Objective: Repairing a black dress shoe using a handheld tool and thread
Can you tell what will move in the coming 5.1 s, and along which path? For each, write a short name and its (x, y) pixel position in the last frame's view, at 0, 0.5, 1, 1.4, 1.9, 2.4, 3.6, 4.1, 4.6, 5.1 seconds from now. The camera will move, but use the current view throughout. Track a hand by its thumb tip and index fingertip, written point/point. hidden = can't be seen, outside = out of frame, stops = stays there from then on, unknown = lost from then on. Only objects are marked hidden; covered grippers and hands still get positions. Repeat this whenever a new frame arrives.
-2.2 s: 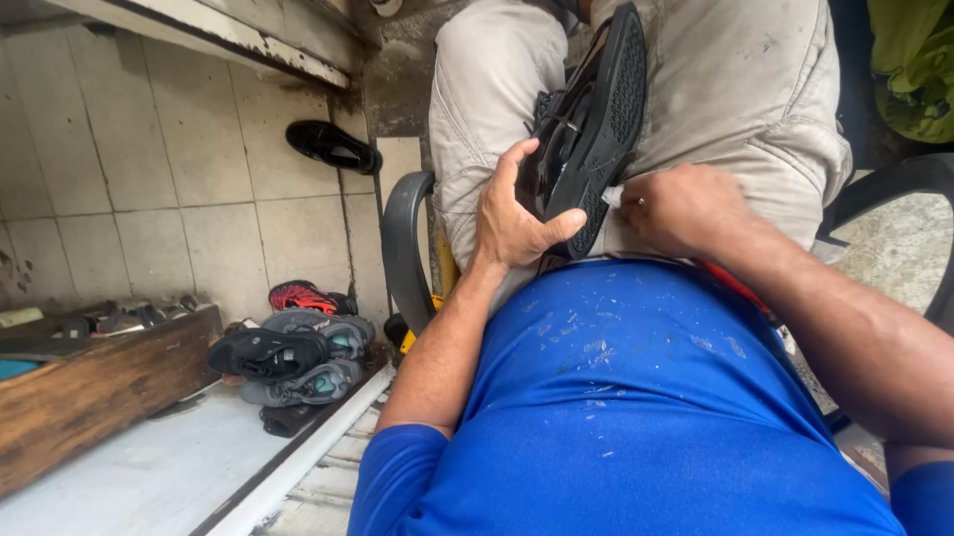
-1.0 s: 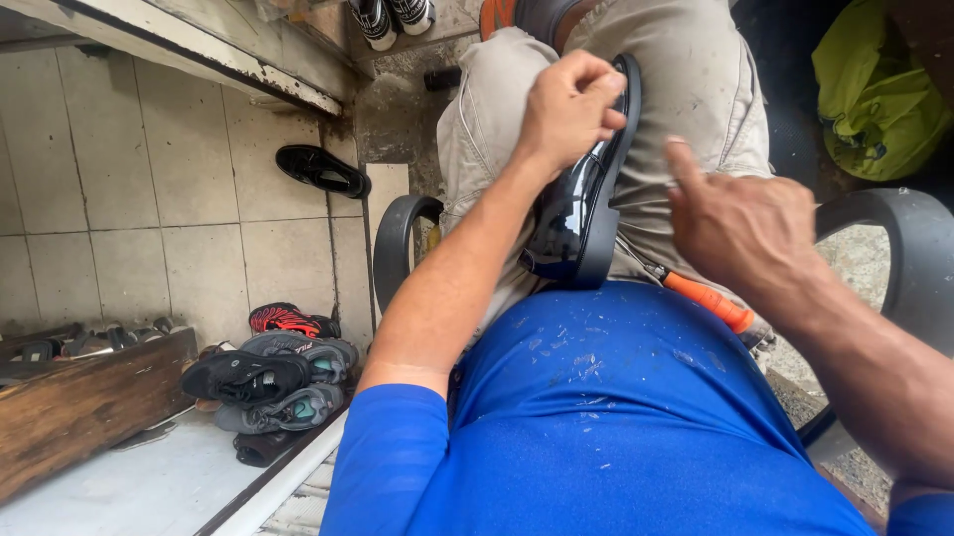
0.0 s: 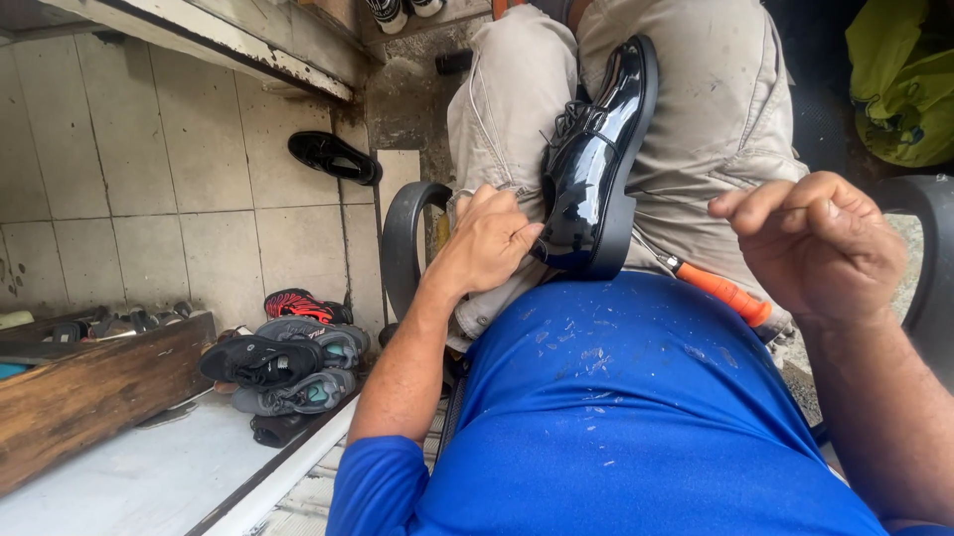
glossy black dress shoe: (599, 158) (599, 158) (599, 158) (608, 161) (606, 165) (593, 163) (692, 186) (679, 169) (695, 149) (695, 149)
wooden-handled knife: hidden hidden hidden hidden hidden hidden outside outside (891, 178) (633, 181)
thin black thread: (663, 211) (514, 242) (530, 230) (542, 221) (527, 257) (501, 272) (531, 149) (531, 149) (592, 209) (584, 139)
left hand: (541, 228)/(510, 254) (479, 200)/(469, 224) (338, 191)/(294, 163) (555, 222)/(529, 221) (522, 206)/(525, 243) (495, 281)/(498, 318) (583, 245)/(602, 161) (577, 219)/(552, 184) (612, 168)/(601, 170) (589, 127)/(577, 135)
right hand: (819, 214)/(789, 233) (696, 254)/(712, 279) (665, 213)/(689, 185) (627, 243)/(665, 220) (615, 252)/(656, 222) (610, 261)/(635, 223) outside unknown

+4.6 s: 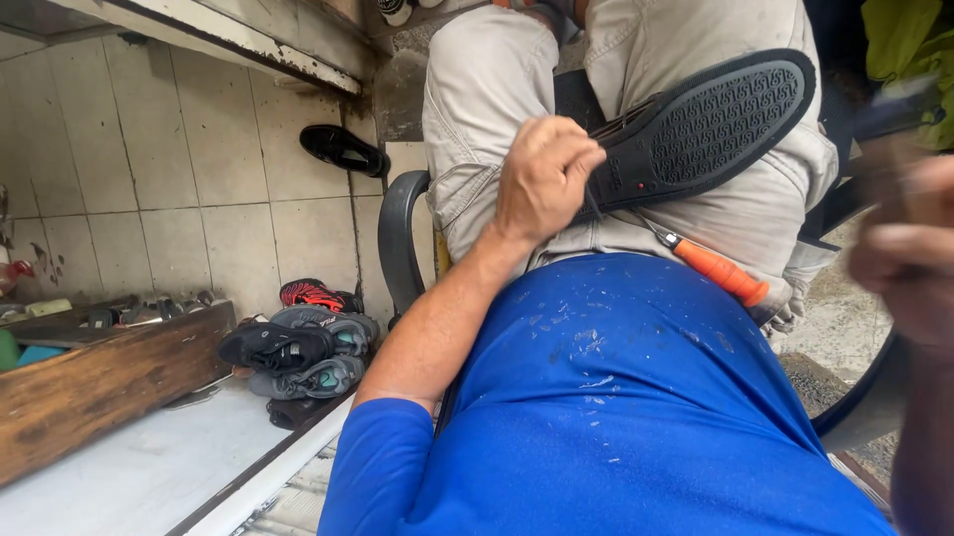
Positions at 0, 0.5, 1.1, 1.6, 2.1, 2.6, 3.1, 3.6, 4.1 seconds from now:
glossy black dress shoe: (686, 137) (686, 137) (686, 137) (686, 137) (677, 167) (566, 98) (586, 114) (603, 117) (601, 119)
wooden-handled knife: (887, 156) (626, 166) (611, 164) (613, 183) (769, 214) (805, 214) (785, 177) (735, 217) (667, 204)
thin black thread: (593, 197) (584, 126) (598, 133) (503, 153) hidden hidden hidden (648, 189) (636, 193)
left hand: (603, 152)/(592, 155) (578, 111)/(568, 120) (596, 111)/(587, 124) (623, 86)/(616, 101) (595, 206)/(585, 196) (599, 196)/(581, 190) (597, 199)/(550, 126) (606, 214)/(599, 166) (599, 215)/(577, 216)
right hand: (868, 229)/(893, 236) (645, 199)/(648, 167) (619, 193)/(626, 163) (623, 212)/(648, 211) (816, 259)/(798, 240) (789, 309)/(807, 196) (852, 235)/(818, 164) (710, 234)/(718, 201) (650, 206)/(645, 191)

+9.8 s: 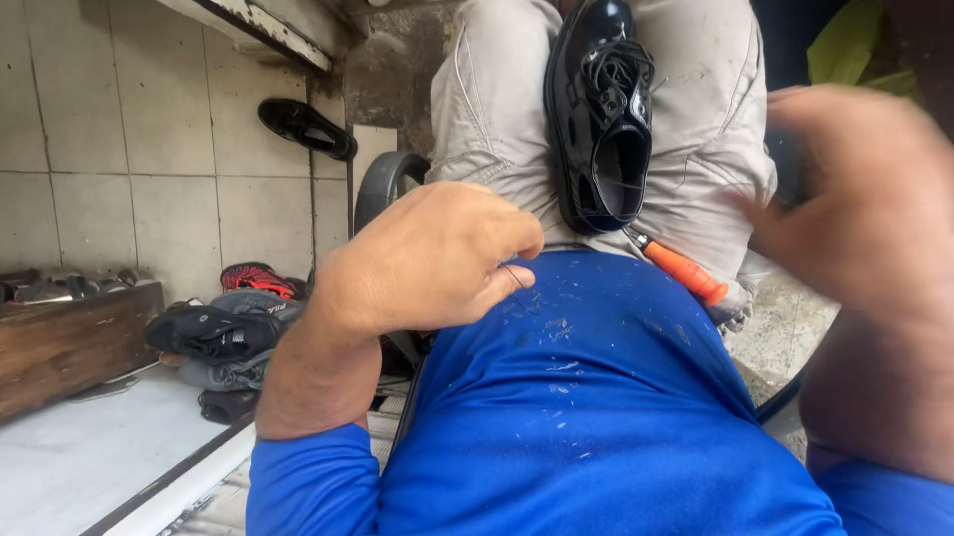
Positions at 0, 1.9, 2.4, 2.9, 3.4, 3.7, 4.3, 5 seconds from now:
glossy black dress shoe: (599, 113) (599, 113) (604, 95) (567, 134) (565, 143) (571, 142) (577, 152) (575, 152)
orange-handled stitching awl: (680, 270) (680, 270) (680, 260) (710, 268) (814, 202) (776, 226) (690, 282) (690, 282)
thin black thread: (519, 277) (571, 252) (621, 243) (668, 234) stops
left hand: (524, 278)/(509, 264) (347, 185)/(321, 143) (626, 212)/(660, 175) (529, 201)/(526, 162) (522, 206)/(514, 178) (526, 200)/(516, 177) (521, 217)/(514, 194) (525, 219)/(516, 196)
right hand: (716, 191)/(741, 127) (855, 256)/(863, 259) (680, 275)/(687, 257) (710, 285)/(702, 258) (810, 214)/(786, 212) (757, 280)/(765, 241) (678, 304)/(673, 262) (680, 304)/(673, 264)

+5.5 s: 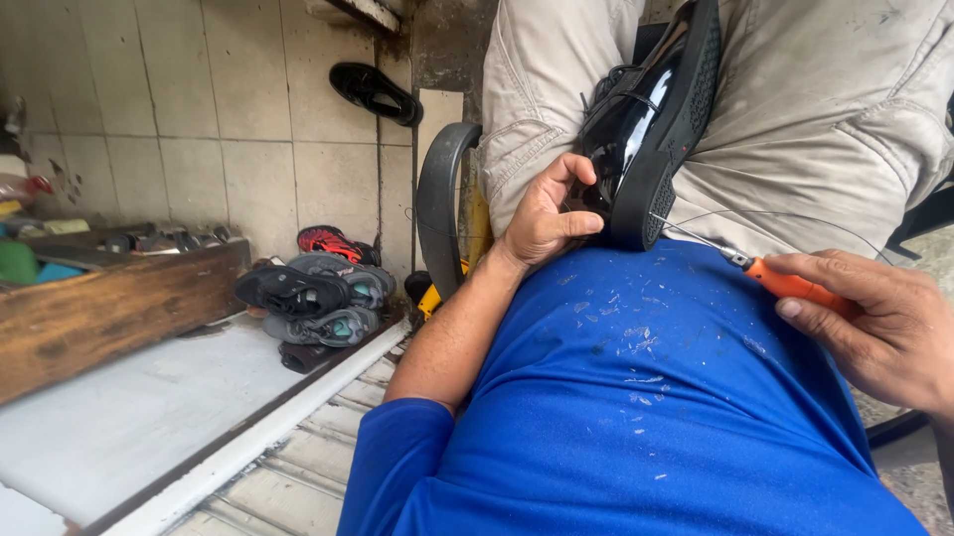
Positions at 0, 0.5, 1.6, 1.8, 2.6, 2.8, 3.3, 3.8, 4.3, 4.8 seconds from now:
glossy black dress shoe: (653, 127) (635, 129) (639, 124) (634, 124) (620, 120) (622, 117) (621, 118) (618, 119) (630, 121) (633, 111)
orange-handled stitching awl: (790, 284) (822, 280) (830, 272) (828, 271) (811, 280) (806, 276) (790, 280) (787, 276) (816, 300) (777, 268)
left hand: (601, 222)/(588, 181) (611, 229)/(591, 184) (630, 231)/(599, 182) (624, 232)/(595, 183) (615, 231)/(585, 183) (615, 230)/(585, 184) (617, 234)/(589, 188) (616, 233)/(586, 186) (627, 239)/(615, 175) (622, 216)/(601, 154)
right hand: (781, 308)/(768, 261) (790, 304)/(779, 257) (805, 287)/(785, 246) (802, 288)/(783, 247) (765, 284)/(759, 251) (758, 278)/(748, 249) (738, 278)/(730, 250) (736, 277)/(731, 249) (793, 277)/(747, 255) (731, 268)/(717, 246)

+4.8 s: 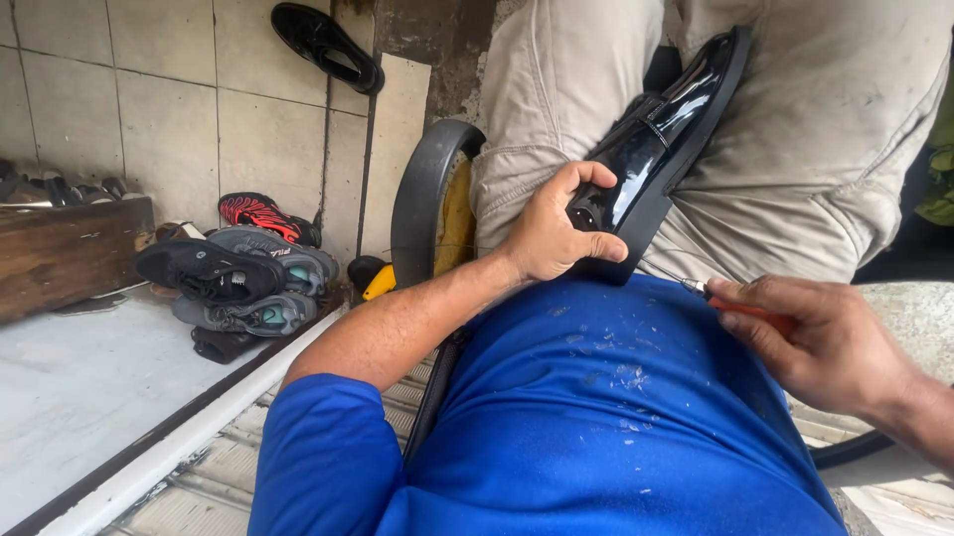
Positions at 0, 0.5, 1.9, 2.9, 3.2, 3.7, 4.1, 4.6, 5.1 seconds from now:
orange-handled stitching awl: (748, 313) (721, 304) (703, 286) (690, 284) (714, 302) (716, 291) (707, 300) (708, 305) (738, 309)
left hand: (625, 255)/(608, 184) (618, 252)/(615, 177) (617, 258)/(620, 180) (608, 258)/(616, 182) (604, 259)/(614, 183) (602, 258)/(612, 184) (600, 257)/(610, 185) (599, 257)/(609, 183) (613, 262)/(613, 185)
right hand: (727, 323)/(714, 297) (722, 321)/(700, 284) (725, 327)/(698, 272) (722, 331)/(683, 270) (700, 315)/(679, 280) (719, 327)/(675, 278) (693, 317)/(671, 277) (681, 314)/(662, 279) (734, 344)/(703, 290)

